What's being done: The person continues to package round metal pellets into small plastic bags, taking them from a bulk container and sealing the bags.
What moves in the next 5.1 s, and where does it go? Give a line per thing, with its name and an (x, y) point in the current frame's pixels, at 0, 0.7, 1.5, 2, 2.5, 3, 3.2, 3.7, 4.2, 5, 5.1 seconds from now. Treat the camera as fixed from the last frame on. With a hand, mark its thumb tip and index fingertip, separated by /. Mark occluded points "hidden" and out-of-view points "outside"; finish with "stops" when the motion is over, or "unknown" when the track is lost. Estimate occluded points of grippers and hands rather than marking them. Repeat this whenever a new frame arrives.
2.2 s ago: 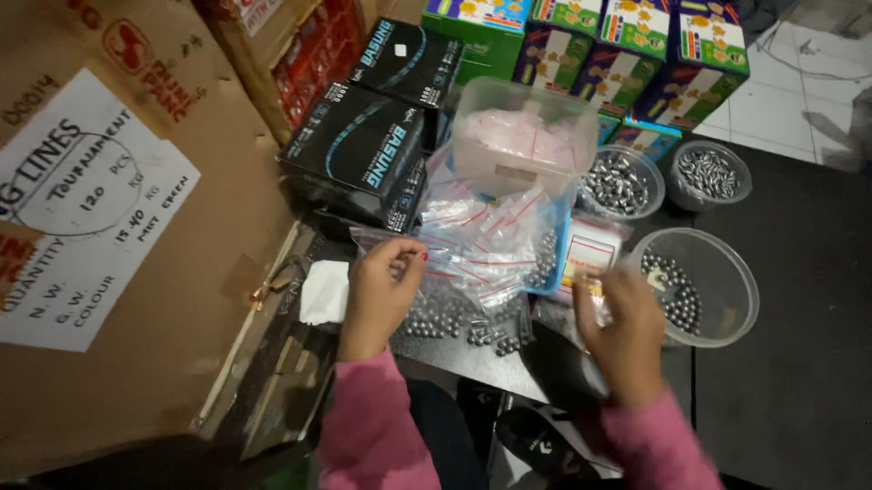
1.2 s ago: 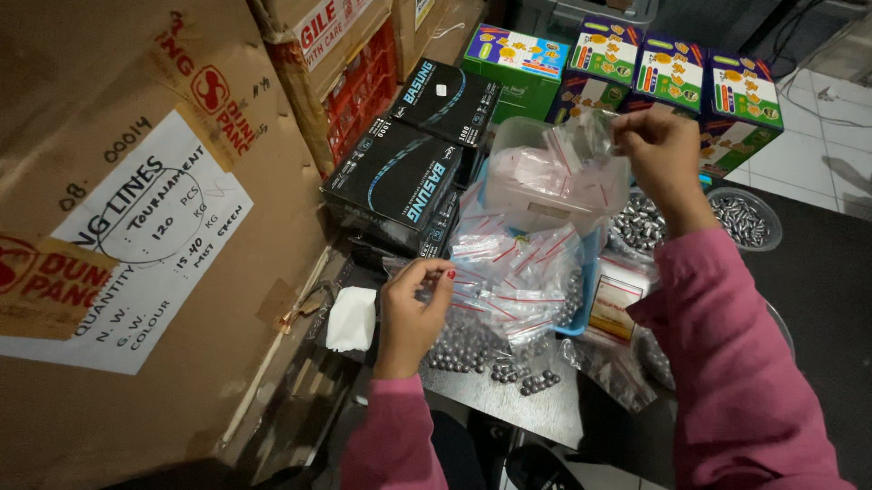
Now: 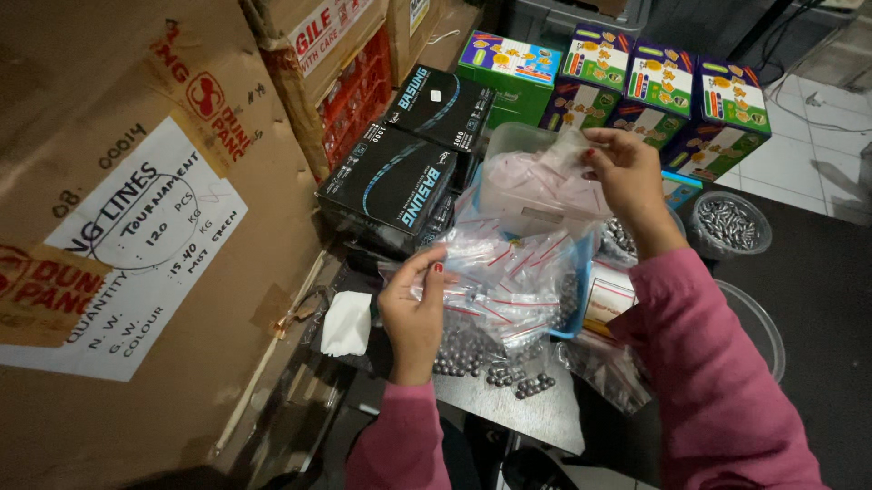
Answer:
small clear zip bag with red seal: (567, 150) (526, 190) (463, 252) (542, 188) (615, 129) (481, 257) (477, 253) (604, 181) (620, 167) (505, 234) (466, 256)
left hand: (438, 267)/(442, 254) (438, 268)/(439, 246) (465, 270)/(459, 243) (450, 266)/(419, 261) (443, 268)/(455, 246) (460, 272)/(464, 245) (458, 266)/(459, 246) (452, 264)/(451, 243) (448, 269)/(450, 243) (441, 255)/(448, 238) (442, 258)/(447, 241)
right hand: (588, 149)/(587, 131) (510, 160)/(509, 157) (480, 239)/(477, 231) (604, 175)/(619, 159) (648, 130)/(645, 142) (471, 301)/(483, 295) (469, 325)/(463, 296) (610, 196)/(627, 186) (636, 158)/(639, 158) (534, 217)/(535, 236) (460, 289)/(464, 292)

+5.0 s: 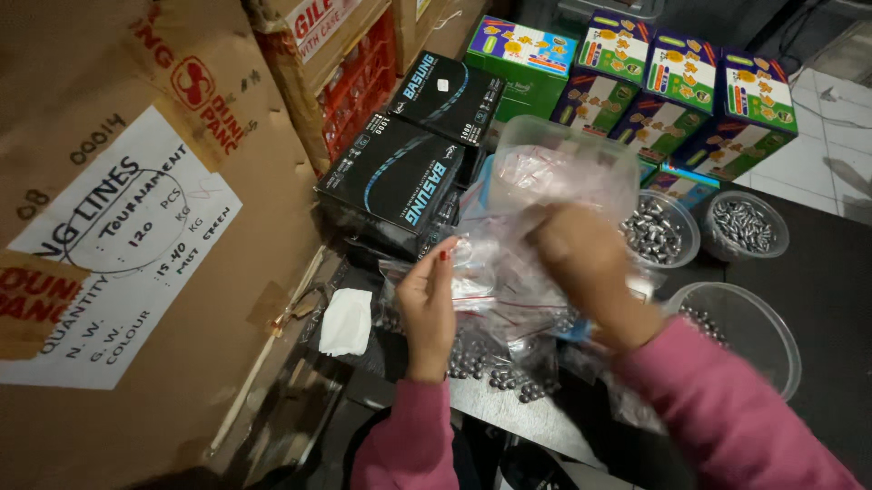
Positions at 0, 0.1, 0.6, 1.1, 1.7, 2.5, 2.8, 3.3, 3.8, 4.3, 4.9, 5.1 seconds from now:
small clear zip bag with red seal: (515, 234) (474, 257) (460, 306) (471, 264) (810, 310) (758, 388) (729, 416) (714, 430) (723, 439) (719, 422) (717, 433) (715, 434)
left hand: (448, 256)/(455, 237) (449, 259)/(454, 241) (467, 298)/(464, 262) (409, 268)/(412, 249) (598, 298)/(601, 285) (687, 368)/(676, 351) (719, 409)/(727, 397) (713, 415)/(722, 400) (721, 420)/(736, 414) (699, 409)/(714, 387) (740, 468)/(761, 402) (735, 467)/(759, 414)
right hand: (546, 217)/(547, 237) (468, 293)/(472, 295) (460, 345)/(471, 334) (523, 272)/(526, 242) (822, 353)/(854, 343) (831, 408)/(835, 392) (745, 411)/(754, 407) (739, 421)/(728, 377) (731, 419)/(723, 399) (728, 410)/(755, 409) (735, 431)/(727, 418) (722, 442)/(730, 414)

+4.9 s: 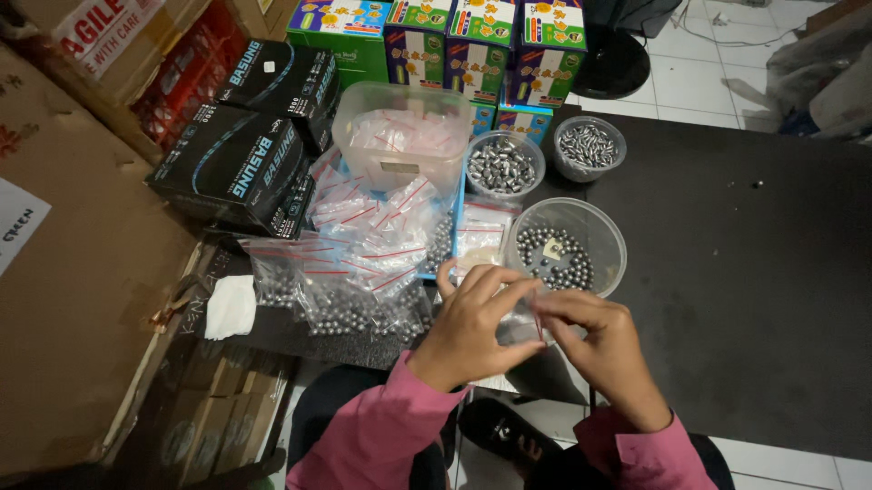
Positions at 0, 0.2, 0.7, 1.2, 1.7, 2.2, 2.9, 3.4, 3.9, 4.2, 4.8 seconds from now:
small clear zip bag with red seal: (522, 321) (519, 322) (492, 315) (492, 313) (482, 302) (496, 299) (496, 308) (493, 314) (492, 309) (487, 307) (488, 304)
handful of round metal pellets: hidden hidden hidden hidden (541, 256) (539, 242) (518, 264) (478, 338) (478, 335) (472, 332) (474, 327)
left hand: (542, 345)/(541, 283) (538, 345)/(542, 294) (508, 283)/(510, 281) (497, 273)/(508, 281) (501, 301)/(512, 285) (488, 265)/(532, 276) (493, 282)/(523, 276) (492, 280)/(521, 286) (483, 273)/(519, 275) (479, 273)/(510, 278) (480, 269)/(518, 277)
right hand: (544, 317)/(530, 307) (531, 328)/(531, 302) (552, 248)/(548, 245) (518, 269)/(520, 269) (542, 282)/(527, 273) (538, 243)/(523, 237) (519, 286)/(496, 282) (514, 281)/(506, 287) (517, 268)/(499, 274) (510, 269)/(492, 266) (509, 266)/(492, 261)

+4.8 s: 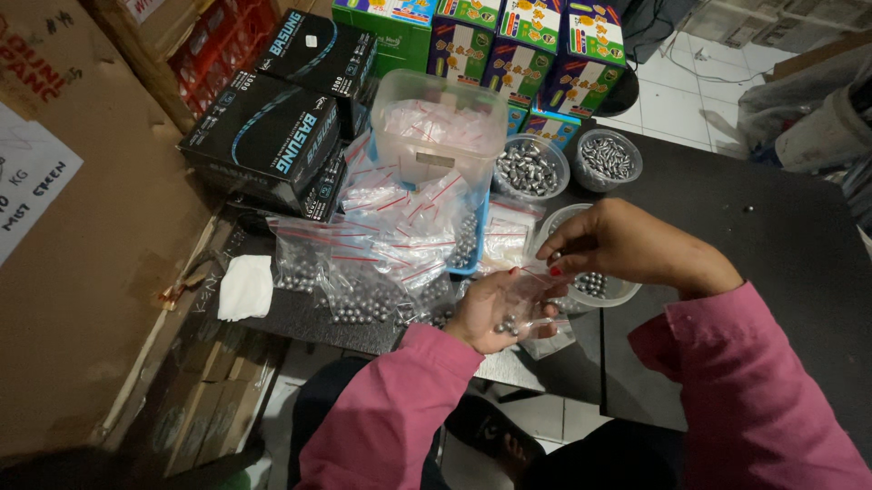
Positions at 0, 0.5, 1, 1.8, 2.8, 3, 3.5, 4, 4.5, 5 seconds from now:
small clear zip bag with red seal: (522, 304) (521, 303) (523, 304) (521, 306) (575, 332) (566, 341) (553, 338) (452, 314) (438, 311) (424, 308)
small clear zip bag with red seal: (549, 339) (549, 339) (549, 339) (549, 339) (549, 339) (549, 339) (549, 339) (549, 339) (538, 338) (574, 341)
handful of round metal pellets: (507, 325) (505, 325) (504, 324) (507, 325) (545, 327) (540, 333) hidden hidden hidden hidden
left hand: (517, 269)/(553, 279) (519, 270)/(554, 281) (518, 267)/(555, 283) (519, 274)/(557, 280) (598, 331)/(590, 314) (584, 327)/(581, 330) (571, 335)/(565, 337) (461, 286)/(459, 291) (468, 275)/(466, 255) (564, 337)/(562, 337)
right hand: (557, 268)/(538, 262) (554, 271)/(539, 260) (557, 271)/(544, 266) (547, 303)/(543, 284) (590, 327)/(618, 296) (594, 334)/(606, 303) (577, 341)/(596, 338) (580, 324)/(577, 317) (545, 336)/(535, 322) (597, 355)/(595, 326)

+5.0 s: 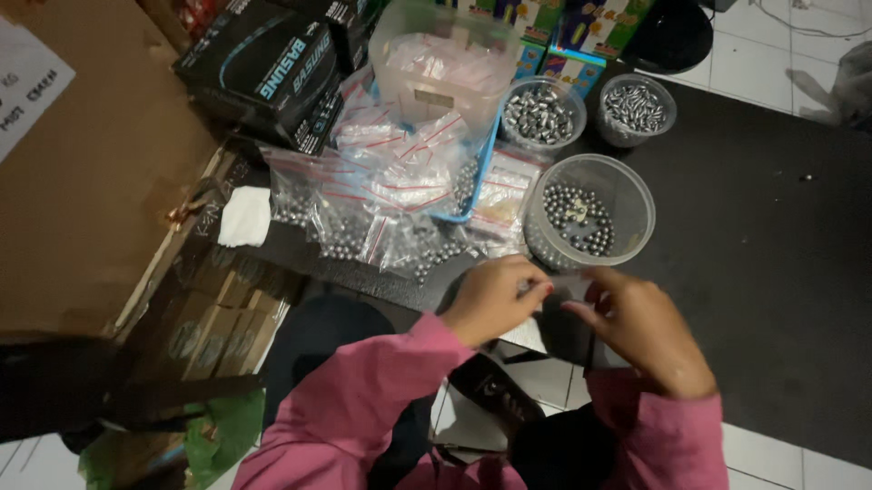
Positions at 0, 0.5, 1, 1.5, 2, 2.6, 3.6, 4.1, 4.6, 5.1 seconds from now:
small clear zip bag with red seal: (561, 297) (546, 278) (576, 306) (585, 286) (577, 272) (561, 288) (550, 283) (548, 289) (547, 297) (537, 295)
left hand: (545, 288)/(545, 289) (525, 246)/(555, 257) (539, 293)/(542, 285) (546, 277)/(558, 284) (556, 278)/(553, 268) (557, 303)/(551, 292) (545, 284)/(540, 280) (560, 314)/(576, 250) (544, 309)/(571, 257) (558, 325)/(570, 260)
right hand: (575, 308)/(580, 280) (564, 287)/(562, 275) (610, 291)/(604, 261) (632, 294)/(614, 274) (619, 263)/(633, 241) (561, 309)/(570, 284) (565, 282)/(583, 265) (565, 292)/(539, 281) (550, 300)/(554, 277) (554, 305)/(561, 271)

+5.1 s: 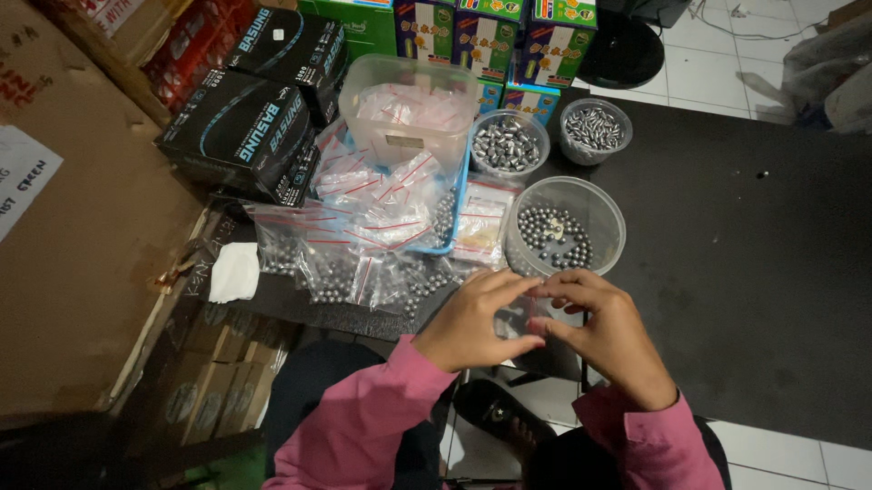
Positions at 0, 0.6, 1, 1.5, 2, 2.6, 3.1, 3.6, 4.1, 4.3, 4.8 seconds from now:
small clear zip bag with red seal: (519, 316) (489, 301) (478, 298) (475, 286) (474, 289) (472, 296) (423, 278) (453, 283) (466, 285) stops
handful of round metal pellets: hidden hidden hidden (564, 231) (574, 235) (510, 266) (501, 266) (503, 253) hidden hidden hidden
left hand: (540, 344)/(543, 280) (491, 270)/(518, 273) (481, 270)/(523, 267) (468, 252)/(508, 260) (462, 244)/(507, 260) (467, 260)/(500, 274) (397, 235)/(433, 242) (432, 241)/(470, 253) (452, 251)/(484, 263) stops
right hand: (534, 325)/(536, 291) (552, 228)/(549, 224) (505, 236)/(512, 244) (550, 190)/(564, 207) (567, 202)/(556, 193) (489, 262)/(483, 262) (495, 253)/(477, 245) (488, 228)/(488, 237) (473, 242)/(464, 249) (475, 243)/(473, 240) (485, 236)/(476, 231)

